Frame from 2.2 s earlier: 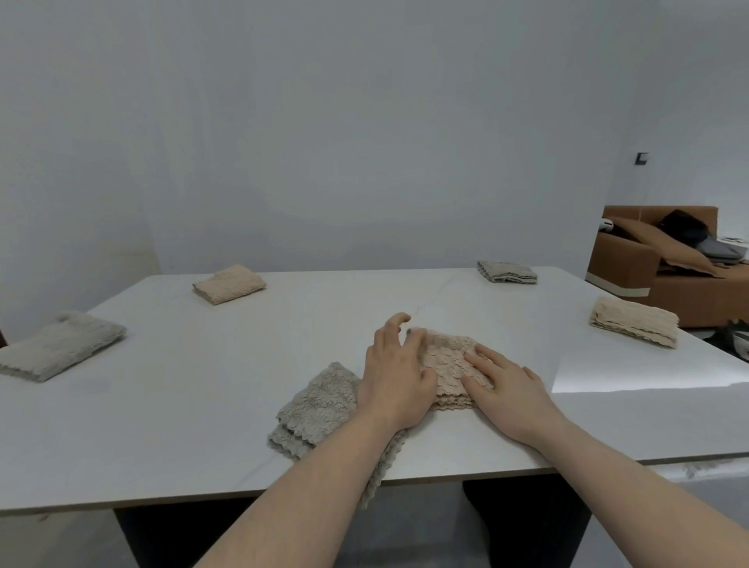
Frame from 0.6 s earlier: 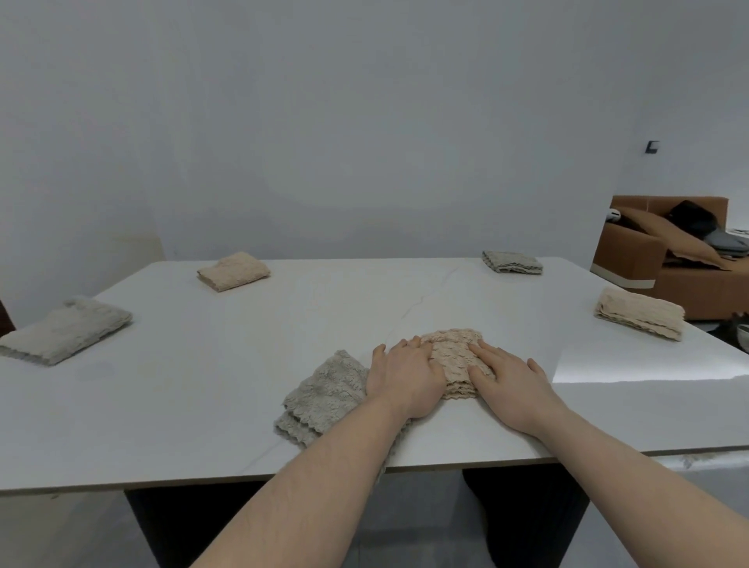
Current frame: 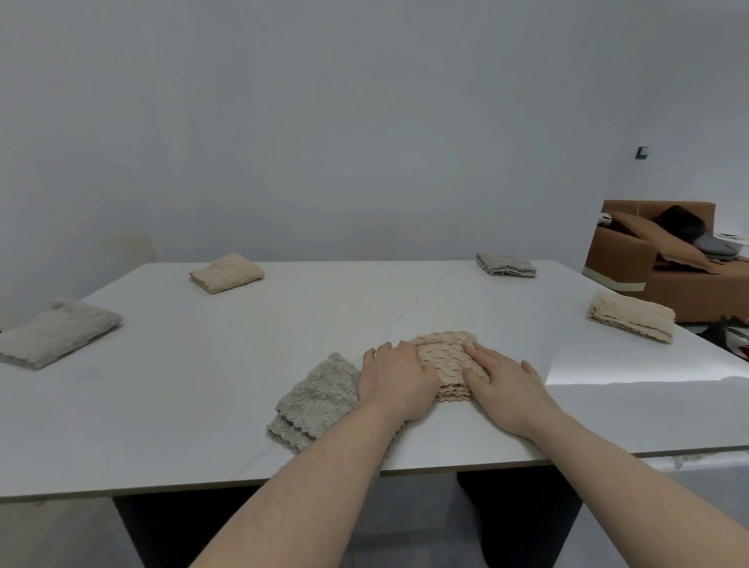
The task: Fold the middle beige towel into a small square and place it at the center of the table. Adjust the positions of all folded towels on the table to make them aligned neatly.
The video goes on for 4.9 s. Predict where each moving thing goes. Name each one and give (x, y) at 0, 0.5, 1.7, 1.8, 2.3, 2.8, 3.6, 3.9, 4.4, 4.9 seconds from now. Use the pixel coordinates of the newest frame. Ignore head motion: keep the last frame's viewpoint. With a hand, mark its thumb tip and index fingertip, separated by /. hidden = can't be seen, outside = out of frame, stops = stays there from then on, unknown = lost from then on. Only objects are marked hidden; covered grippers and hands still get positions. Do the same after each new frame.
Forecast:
folded beige towel: (445, 363) (444, 362) (445, 363) (445, 363) (445, 363) (445, 370) (388, 280) (379, 280) stops
folded gray towel: (326, 406) (326, 406) (326, 406) (326, 406) (326, 406) (326, 406) (326, 406) (326, 406) (326, 406) (353, 415)
left hand: (420, 361)/(412, 360) (415, 352)/(409, 342) (371, 330)/(368, 306) (368, 325)/(362, 308) (395, 321)/(369, 319) (427, 330)/(404, 361) (368, 250)/(361, 257) (364, 255)/(338, 254) (290, 353)/(272, 355) (310, 379)/(297, 382)
right hand: (468, 366)/(466, 341) (468, 365)/(467, 340) (467, 325)/(466, 309) (474, 324)/(474, 309) (483, 322)/(490, 322) (464, 341)/(468, 348) (406, 256)/(412, 256) (398, 259)/(409, 256) (427, 366)/(420, 361) (424, 400)/(432, 402)

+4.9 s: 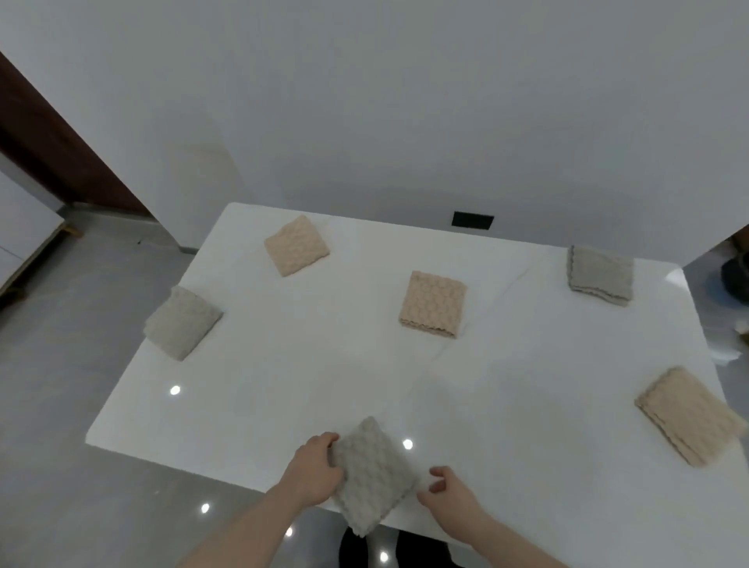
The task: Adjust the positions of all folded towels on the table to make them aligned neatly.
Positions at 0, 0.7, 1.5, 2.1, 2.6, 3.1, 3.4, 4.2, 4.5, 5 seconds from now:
folded gray towel: (371, 474) (377, 465) (376, 473) (383, 474) (387, 478) (390, 478) (384, 477) (389, 477) (388, 480) (379, 482)
left hand: (341, 469)/(338, 438) (339, 491)/(337, 472) (338, 484)/(333, 496) (341, 496)/(338, 452) (364, 495)/(358, 446) (375, 497)/(363, 446) (366, 504)/(364, 445) (372, 501)/(371, 434) (353, 524)/(363, 461) (339, 547)/(351, 489)
right hand: (418, 494)/(430, 474) (380, 513)/(409, 483) (388, 498)/(401, 489) (404, 501)/(421, 452) (386, 506)/(418, 461) (382, 511)/(416, 447) (378, 519)/(405, 458) (395, 528)/(404, 449) (400, 544)/(414, 470) outside/(403, 508)

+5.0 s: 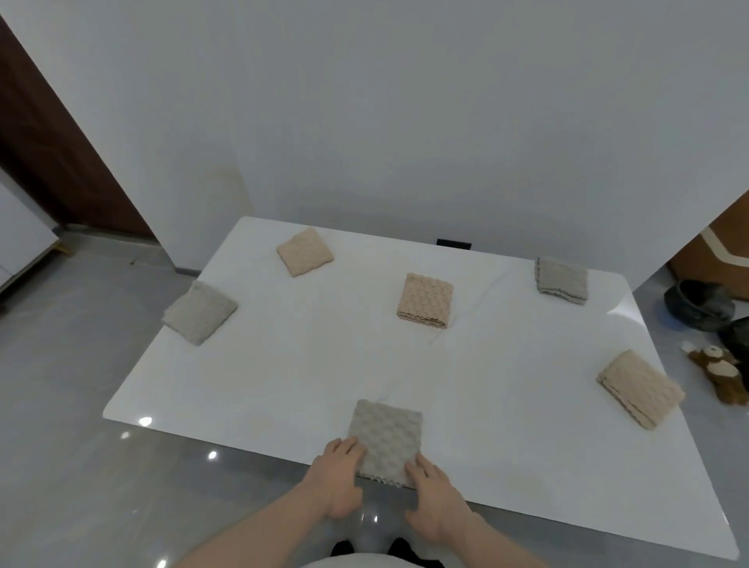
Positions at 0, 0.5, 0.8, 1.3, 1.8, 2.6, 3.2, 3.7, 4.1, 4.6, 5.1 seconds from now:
folded gray towel: (385, 442) (373, 431) stops
left hand: (354, 488)/(361, 444) (281, 443)/(284, 407) (250, 407)/(255, 378) (177, 375)/(190, 350) (137, 367)/(145, 340) (169, 316)/(186, 296) (168, 306)/(188, 284) (185, 317)/(193, 284) (187, 311)/(194, 284) (152, 342)/(178, 317) (266, 366)/(287, 338)
right hand: (407, 510)/(407, 459) (370, 434)/(366, 392) (330, 408)/(332, 371) (255, 381)/(268, 348) (220, 372)/(236, 340) (181, 324)/(213, 302) (191, 318)/(214, 289) (195, 319)/(218, 293) (192, 319)/(217, 293) (240, 370)/(269, 336) (332, 434)/(364, 394)

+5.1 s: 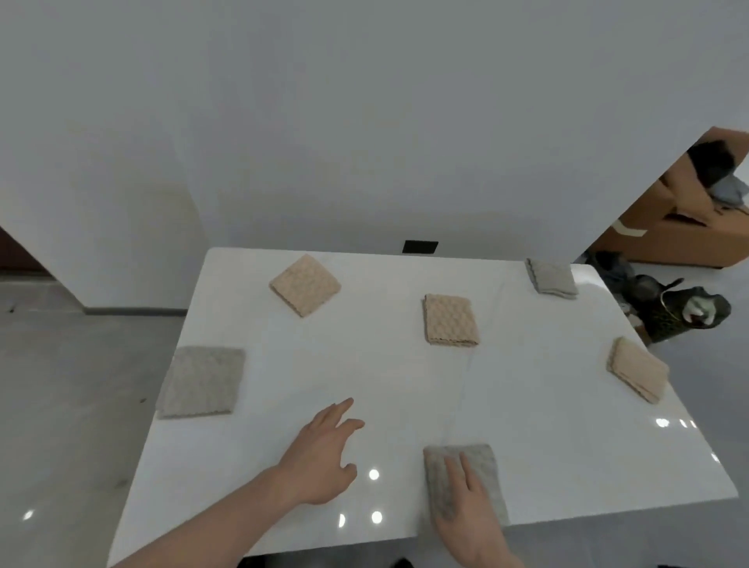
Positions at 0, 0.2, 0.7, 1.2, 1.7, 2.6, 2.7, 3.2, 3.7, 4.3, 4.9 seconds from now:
left hand: (356, 456)/(363, 412) (400, 491)/(398, 444) (423, 541)/(423, 489) (451, 547)/(450, 506) (479, 537)/(456, 483) (532, 511)/(511, 480) (557, 497)/(536, 462) (628, 443)/(602, 410) (680, 424)/(644, 389) (667, 407)/(636, 371) (662, 388)/(631, 369)
right hand: (437, 506)/(451, 450) (466, 512)/(470, 457) (477, 518)/(468, 465) (493, 536)/(475, 481) (511, 519)/(478, 485) (552, 467)/(528, 433) (570, 455)/(548, 419) (660, 417)/(639, 384) (686, 384)/(663, 352) (668, 373)/(644, 347) (666, 372)/(634, 348)

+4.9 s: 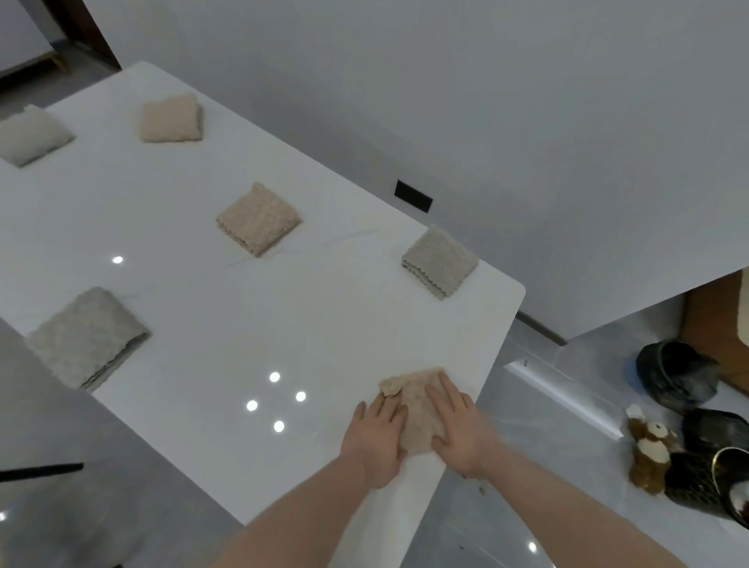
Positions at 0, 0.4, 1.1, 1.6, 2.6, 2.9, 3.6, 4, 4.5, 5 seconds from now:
left hand: (404, 443)/(403, 400) (393, 431)/(399, 393) (395, 408)/(421, 379) (375, 444)/(400, 397) (359, 442)/(393, 397) (359, 457)/(391, 407) (334, 464)/(351, 423) (279, 458)/(301, 415) (7, 467)/(52, 402) outside
right hand: (434, 434)/(430, 383) (439, 428)/(428, 377) (418, 436)/(447, 408) (417, 468)/(433, 427) (414, 429)/(429, 405) (419, 440)/(429, 400) (427, 441)/(418, 400) (388, 459)/(381, 408) (163, 468)/(186, 403) (73, 365)/(106, 313)

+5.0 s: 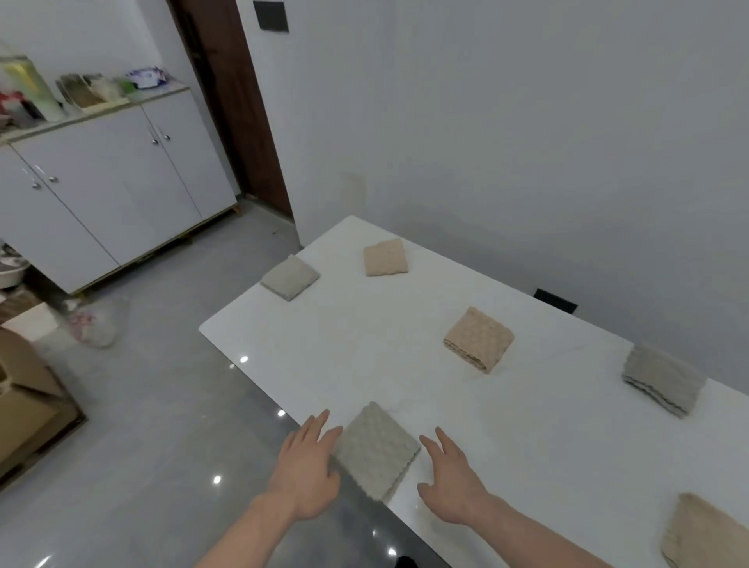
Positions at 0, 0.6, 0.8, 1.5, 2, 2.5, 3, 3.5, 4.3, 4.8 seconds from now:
left hand: (328, 466)/(337, 419) (264, 371)/(283, 344) (256, 353)/(278, 329) (262, 300)/(282, 282) (279, 267)/(301, 255) (325, 256)/(342, 244) (367, 265)/(374, 249) (373, 257)/(381, 246) (372, 250)/(385, 240) (369, 246)/(377, 234)
right hand: (422, 478)/(425, 429) (331, 391)/(348, 360) (316, 383)/(338, 354) (313, 332)/(333, 311) (315, 292)/(337, 278) (354, 275)/(372, 261) (385, 264)/(397, 249) (381, 259)/(397, 252) (378, 251)/(397, 247) (383, 252)/(398, 244)

